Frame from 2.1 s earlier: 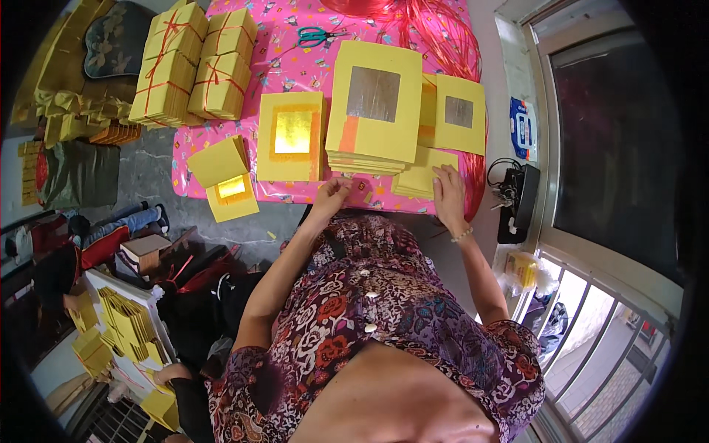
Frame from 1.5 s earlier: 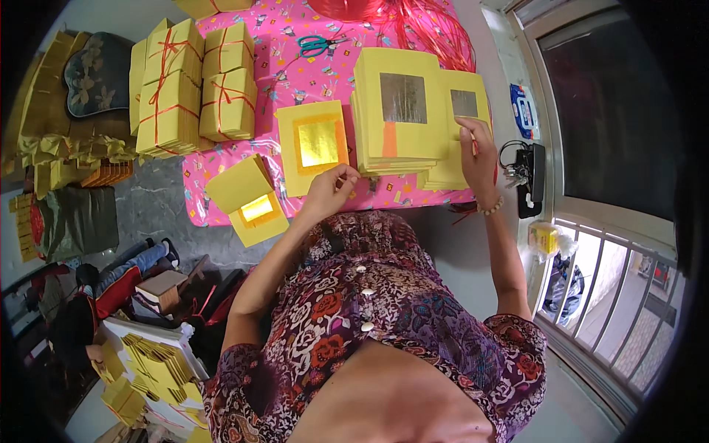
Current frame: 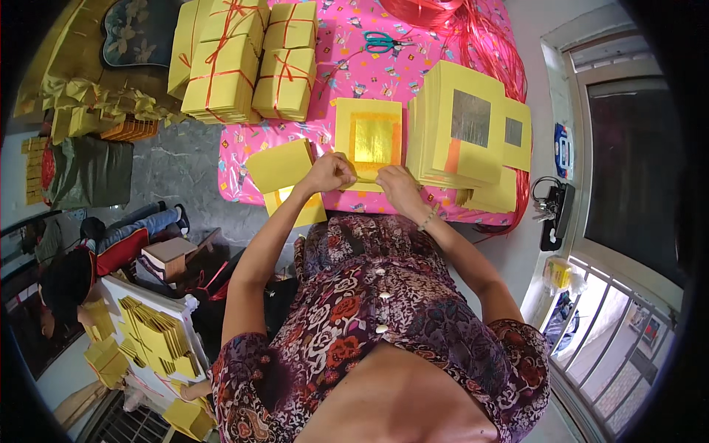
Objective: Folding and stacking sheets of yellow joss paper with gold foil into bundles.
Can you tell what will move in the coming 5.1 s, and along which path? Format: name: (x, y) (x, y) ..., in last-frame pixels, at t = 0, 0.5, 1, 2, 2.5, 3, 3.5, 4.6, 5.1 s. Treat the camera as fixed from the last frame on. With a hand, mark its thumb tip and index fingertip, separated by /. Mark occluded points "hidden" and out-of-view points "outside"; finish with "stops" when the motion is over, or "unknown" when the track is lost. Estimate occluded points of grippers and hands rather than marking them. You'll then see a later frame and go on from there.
gold-foil joss paper sheet: (369, 140) (371, 140) (370, 139) (369, 138) (372, 135) (371, 123) (373, 120) stops
left hand: (352, 182)/(349, 178) (354, 176)/(349, 176) (353, 176)/(348, 176) (352, 176)/(348, 175) (352, 162)/(350, 140) (382, 168)/(384, 136) (389, 167)/(386, 134) (391, 169)/(386, 129) (381, 172)/(378, 128)
right hand: (378, 182)/(380, 179) (408, 194)/(404, 178) (405, 196)/(404, 187) (391, 190)/(391, 176) (384, 150)/(385, 147) (385, 105)/(387, 100) (380, 104)/(375, 94) (387, 111)/(390, 101) (388, 136)/(394, 133)

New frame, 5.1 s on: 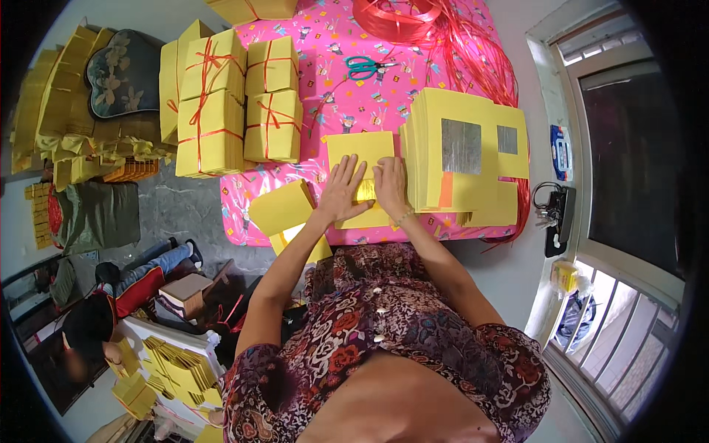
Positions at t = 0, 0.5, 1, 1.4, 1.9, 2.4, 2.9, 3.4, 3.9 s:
gold-foil joss paper sheet: (361, 155) (356, 155) (350, 150) (340, 149) (324, 168) (322, 162) (294, 194) (297, 192) (284, 196)
pile of folded yellow joss paper: (285, 216) (285, 216) (285, 216) (285, 216) (285, 216) (282, 201) (294, 200) (298, 194) (287, 198)
left hand: (372, 204)/(363, 162) (361, 200)/(357, 161) (333, 163)/(315, 160) (324, 166)/(309, 158) (275, 248)/(267, 260) (259, 221)/(278, 210) (255, 202)/(274, 197) (290, 204)/(265, 195) (343, 180)/(335, 164)
right hand: (374, 168)/(379, 164) (364, 170)/(371, 160) (356, 173)/(359, 159) (357, 161)/(378, 141) (349, 174)/(351, 168) (349, 166)/(351, 162) (312, 191)/(319, 183) (318, 195)/(323, 178) (467, 188)/(472, 171)

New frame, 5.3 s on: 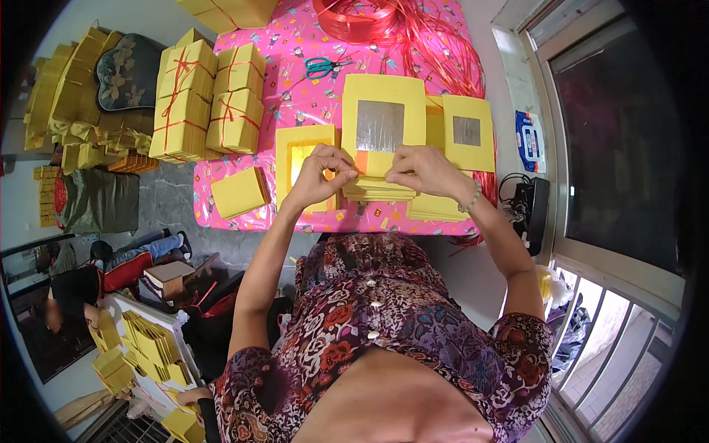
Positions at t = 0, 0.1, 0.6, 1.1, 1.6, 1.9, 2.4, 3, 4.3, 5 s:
silver-foil joss paper sheet: (382, 126) (381, 126) (373, 118) (377, 87) (375, 82) (372, 79) (370, 80) (366, 71) (427, 96) (445, 196)
left hand: (354, 175)/(353, 174) (354, 176)/(353, 174) (355, 175)/(353, 172) (389, 169)/(394, 131) (399, 155)/(399, 115) (398, 154)/(398, 114) (399, 157)/(397, 119) (398, 162)/(393, 117) (395, 129)/(416, 110) (297, 180)/(298, 164)
right hand: (393, 182)/(396, 178) (394, 180)/(394, 176) (394, 179)/(397, 173) (403, 93)/(407, 91) (386, 82)/(386, 78) (380, 86)/(377, 81) (381, 91)/(378, 87) (399, 131)/(407, 130) (451, 121)/(461, 110) (456, 212)/(471, 190)

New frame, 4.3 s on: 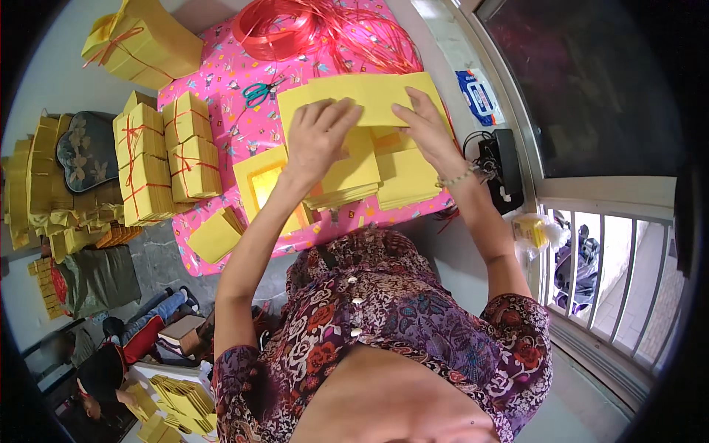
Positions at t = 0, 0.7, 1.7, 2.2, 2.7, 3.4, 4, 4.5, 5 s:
stack of gold-foil joss paper: (267, 190) (267, 190) (267, 190) (267, 190) (281, 193) (266, 219) (300, 143) (330, 144) (324, 153)
silver-foil joss paper sheet: (357, 102) (407, 178) (399, 191) stops
gold-foil joss paper sheet: (267, 189) (267, 189) (267, 189) (267, 189) (281, 192) (266, 217) (301, 139) (331, 141) (324, 145)
left hand: (342, 129)/(356, 105) (267, 204)/(263, 188) (269, 218)/(261, 205) (271, 211)/(247, 205) (279, 207)/(276, 209) (261, 231)/(248, 225) (292, 164)/(274, 147) (316, 159)/(307, 151) (329, 203)/(312, 168)
right hand: (393, 103)/(401, 88) (426, 183)/(434, 158) (409, 193)/(414, 172) (369, 216)/(366, 213) (309, 225)/(325, 215) (303, 232)/(300, 233) (358, 165)/(357, 139) (376, 167)/(374, 150) (381, 200)/(372, 173)

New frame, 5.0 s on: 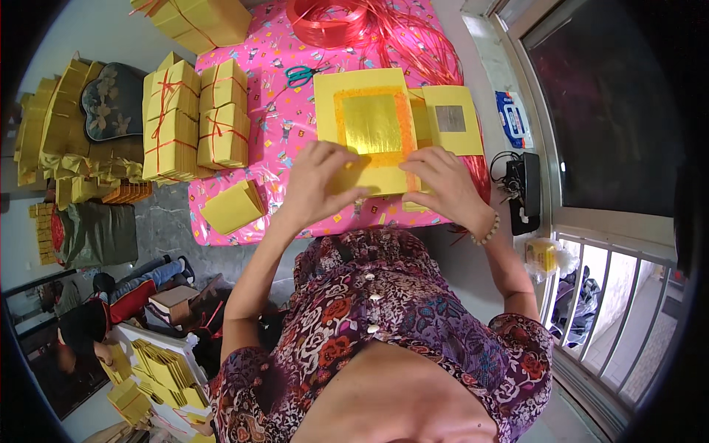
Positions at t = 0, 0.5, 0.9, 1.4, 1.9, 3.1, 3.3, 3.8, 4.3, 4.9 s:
gold-foil joss paper sheet: (366, 130) (366, 129) (365, 125) (365, 125) (365, 113) (370, 110) (370, 108) (371, 108) (370, 111) (365, 105)
left hand: (359, 187)/(350, 149) (365, 196)/(363, 183) (363, 182)/(358, 180) (363, 182)/(358, 182) (367, 180)/(367, 148) unknown
right hand: (409, 195)/(406, 166) (413, 190)/(415, 181) (409, 178)/(414, 176) (409, 177)/(417, 176) (412, 111)/(417, 111) (361, 85)/(360, 83) (364, 86)/(361, 83) (363, 85)/(362, 79) (394, 140)/(404, 136) (393, 140)/(395, 125)

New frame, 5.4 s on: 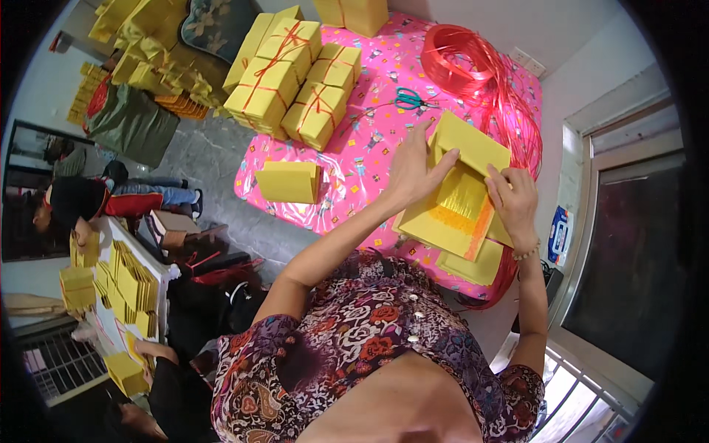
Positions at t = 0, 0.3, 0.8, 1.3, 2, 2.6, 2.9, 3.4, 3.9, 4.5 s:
gold-foil joss paper sheet: (472, 147) (453, 138) (284, 179) (292, 181) (287, 185) (293, 178) stops
left hand: (455, 155)/(426, 122) (437, 141)/(420, 118) (273, 199)/(268, 191) (279, 193)/(269, 189) (269, 195)/(263, 192) (304, 208)/(301, 168) (303, 208)/(302, 161) (303, 206)/(300, 157) (389, 214)/(399, 192) (430, 230)/(429, 224)
right hand: (488, 183)/(491, 170) (473, 175)/(475, 158) (471, 196)/(473, 178) (473, 199)/(474, 181) (470, 198)/(470, 180) (474, 206)/(474, 188) (470, 201)/(471, 183) (469, 209)/(473, 193) (454, 254)/(466, 237) (460, 238)/(463, 236)

